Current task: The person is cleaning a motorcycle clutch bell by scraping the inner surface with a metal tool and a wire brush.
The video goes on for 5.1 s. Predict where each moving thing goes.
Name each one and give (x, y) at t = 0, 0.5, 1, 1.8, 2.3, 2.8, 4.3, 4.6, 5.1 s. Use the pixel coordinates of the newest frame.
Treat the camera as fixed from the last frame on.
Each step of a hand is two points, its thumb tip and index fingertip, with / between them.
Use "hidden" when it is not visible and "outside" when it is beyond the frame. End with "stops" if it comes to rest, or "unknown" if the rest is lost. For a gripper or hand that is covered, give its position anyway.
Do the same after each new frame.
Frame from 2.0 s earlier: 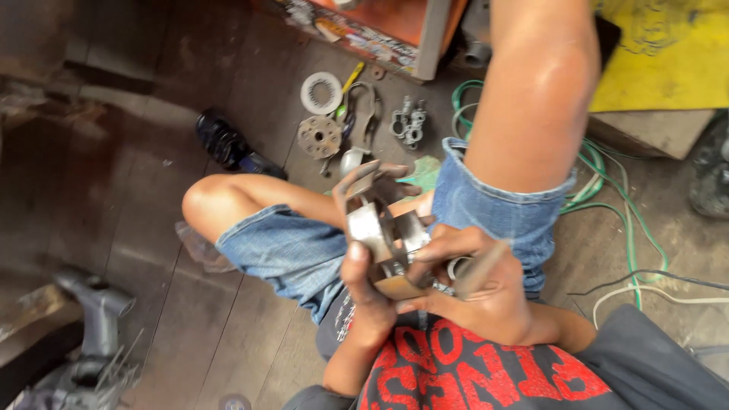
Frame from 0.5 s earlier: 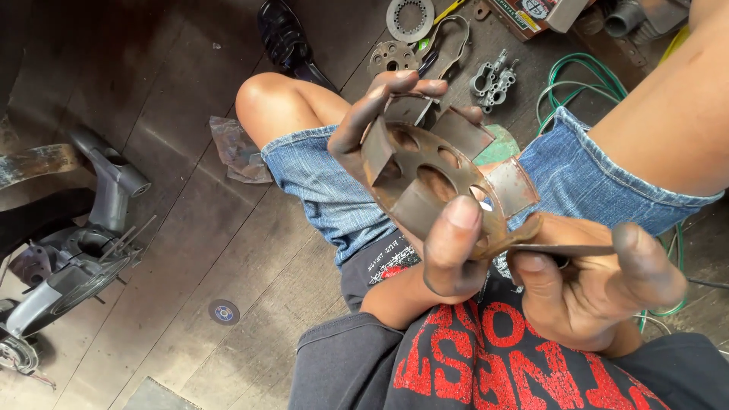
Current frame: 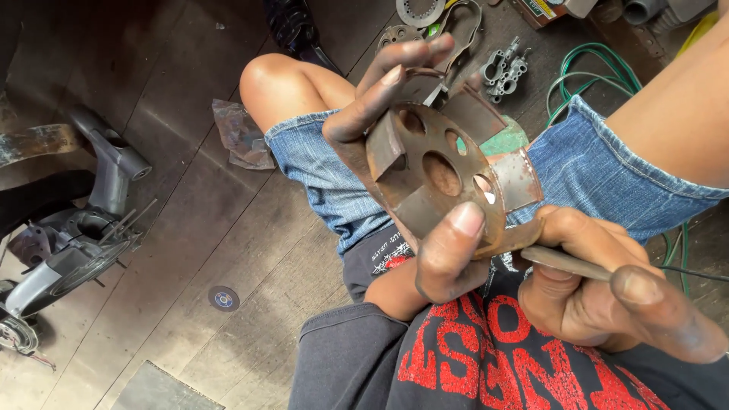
rusty metal clutch bell: (450, 177) (428, 176) (413, 170) (403, 156) (394, 154) (425, 157) (472, 188) (468, 123) (451, 113)
flat metal scraper with tube handle: (575, 266) (567, 247) (537, 251) (502, 218) (472, 223) (547, 206) (589, 137) (554, 118) (504, 129)
left hand: (476, 238)/(473, 220) (475, 213)/(460, 196) (467, 218)/(472, 198) (416, 168)/(352, 81) (415, 155)/(348, 83) (395, 164)/(380, 108) (503, 225)/(504, 109) (489, 157)/(499, 78) (475, 100)/(457, 76)
right hand: (541, 233)/(546, 270) (534, 229)/(529, 227) (496, 227)/(505, 258) (472, 212)/(493, 209) (452, 222)/(470, 198) (478, 223)/(485, 207) (513, 190)/(536, 111) (558, 103)/(554, 78) (483, 140)/(500, 100)

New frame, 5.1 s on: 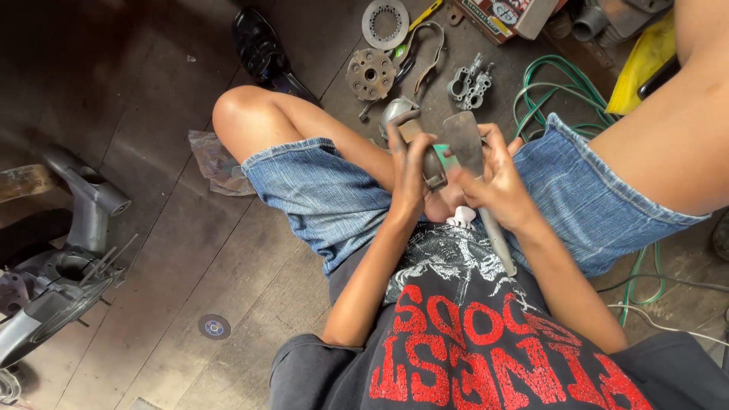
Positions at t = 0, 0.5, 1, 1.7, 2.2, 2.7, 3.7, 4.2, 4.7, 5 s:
rusty metal clutch bell: (419, 148) (422, 180) (430, 230) (457, 208) (456, 207) (425, 232) (435, 221) (433, 263) (442, 298) (440, 288)
flat metal scraper with tube handle: (469, 162) (502, 192) (509, 258) (556, 242) (565, 252) (528, 275) (545, 252) (538, 268) (543, 290) (537, 307)
left hand: (440, 136)/(423, 112) (354, 142)/(408, 139) (346, 184)/(421, 196) (364, 182)/(435, 165) (357, 162)/(424, 166) (337, 229)/(410, 183) (359, 182)/(405, 184) (416, 316)/(399, 218) (445, 325)/(404, 240) (449, 337)/(405, 237)
right hand: (451, 173)/(464, 135) (459, 215)/(500, 166) (451, 270)/(499, 246) (496, 250)/(517, 220) (495, 254)/(524, 224) (448, 286)/(493, 259) (539, 263)/(530, 255) (460, 307)/(536, 259) (460, 348)/(533, 273) (454, 334)/(537, 293)

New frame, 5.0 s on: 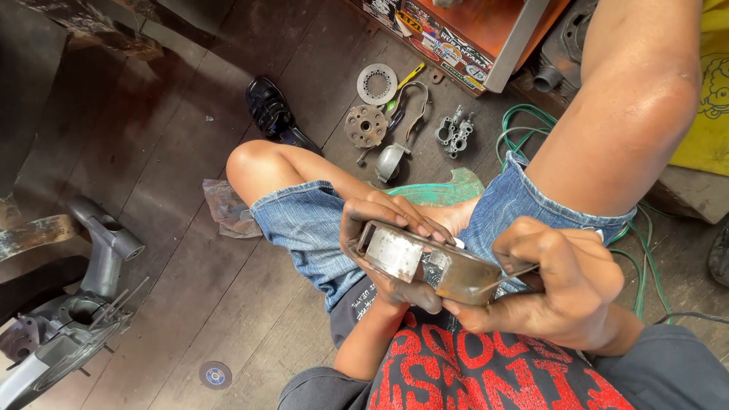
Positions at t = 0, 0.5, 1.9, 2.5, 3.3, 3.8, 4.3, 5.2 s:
rusty metal clutch bell: (428, 264) (410, 261) (405, 259) (403, 260) (396, 263) (406, 263) (414, 275) (404, 276)
flat metal scraper with tube handle: (513, 277) (488, 256) (472, 256) (472, 251) (463, 265) (484, 276) (490, 262) (480, 269)
left hand: (437, 302)/(397, 222) (434, 289)/(369, 231) (416, 289)/(361, 231) (420, 282)/(362, 234) (403, 273)/(360, 230) (416, 274)/(366, 234) (425, 279)/(377, 243) (412, 278)/(364, 256)
right hand: (444, 307)/(512, 264) (444, 299)/(495, 244) (434, 299)/(474, 243) (439, 303)/(475, 242) (425, 300)/(464, 251) (461, 291)/(470, 262) (479, 301)/(489, 247) (468, 294)/(474, 254)

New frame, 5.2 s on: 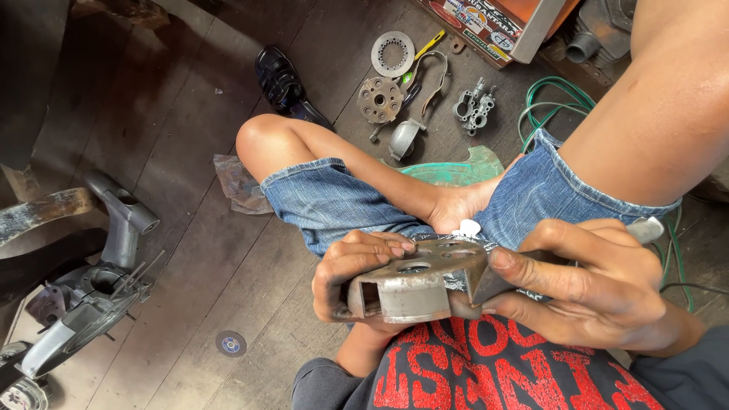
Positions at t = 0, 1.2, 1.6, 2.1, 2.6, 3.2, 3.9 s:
rusty metal clutch bell: (419, 282) (418, 282) (417, 279) (412, 278) (410, 281) (444, 284) (453, 268)
flat metal scraper with tube handle: (501, 277) (492, 277) (490, 275) (484, 270) (476, 285) (508, 293) (510, 280)
left hand: (428, 286)/(377, 260) (425, 291)/(376, 262) (435, 290)/(376, 258) (427, 287)/(374, 258) (434, 293)/(373, 255) (451, 322)/(424, 240) (451, 287)/(442, 199)
right hand: (486, 301)/(496, 263) (474, 292)/(484, 258) (473, 292)/(486, 256) (470, 284)/(473, 252) (454, 306)/(470, 266) (481, 373)/(517, 270) (479, 357)/(523, 250)

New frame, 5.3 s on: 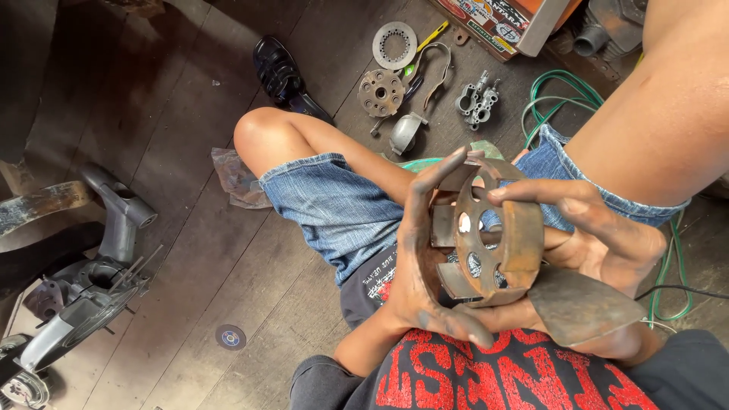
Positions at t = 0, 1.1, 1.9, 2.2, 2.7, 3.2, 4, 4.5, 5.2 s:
rusty metal clutch bell: (487, 237) (444, 238) (452, 238) (447, 240) (451, 240) (444, 236) (428, 231) (434, 242) (434, 247)
flat metal scraper with tube handle: (581, 305) (502, 251) (504, 254) (497, 245) (507, 239) (492, 218) (481, 223) (487, 200) (487, 217)
left hand: (486, 345)/(461, 153) (501, 310)/(442, 192) (513, 294)/(440, 192) (508, 286)/(431, 198) (517, 288)/(439, 197) (507, 267)/(423, 192) (476, 254)/(400, 173) (495, 272)/(418, 193) (492, 270)/(417, 197)
right hand: (488, 327)/(561, 205) (514, 256)/(530, 232) (530, 260)/(532, 232) (518, 246)/(523, 216) (523, 243)/(536, 212) (509, 224)/(515, 189) (488, 233)/(494, 197) (497, 209)/(507, 169) (496, 228)/(504, 190)

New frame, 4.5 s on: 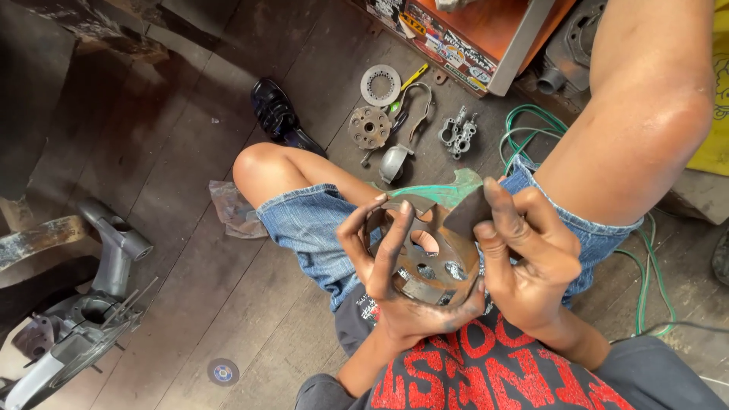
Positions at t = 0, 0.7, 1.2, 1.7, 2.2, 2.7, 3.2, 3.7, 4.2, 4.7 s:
flat metal scraper with tube handle: (469, 214) (471, 230) (463, 226) (470, 238) (470, 218) (464, 242) (457, 218) (474, 223) (490, 229) (478, 231)
left hand: (480, 277)/(408, 207) (477, 276)/(408, 210) (476, 285)/(396, 221) (471, 278)/(389, 210) (481, 284)/(398, 208) (465, 276)/(392, 209) (473, 276)/(393, 197) (479, 309)/(396, 203) (487, 299)/(412, 209) (479, 286)/(398, 202)
right hand: (479, 222)/(485, 186) (479, 239)/(483, 205) (471, 234)/(474, 199) (479, 247)/(481, 212) (482, 225)/(484, 188) (474, 250)/(474, 215) (469, 224)/(470, 188) (485, 233)/(487, 197) (495, 237)/(507, 200) (485, 238)/(489, 203)

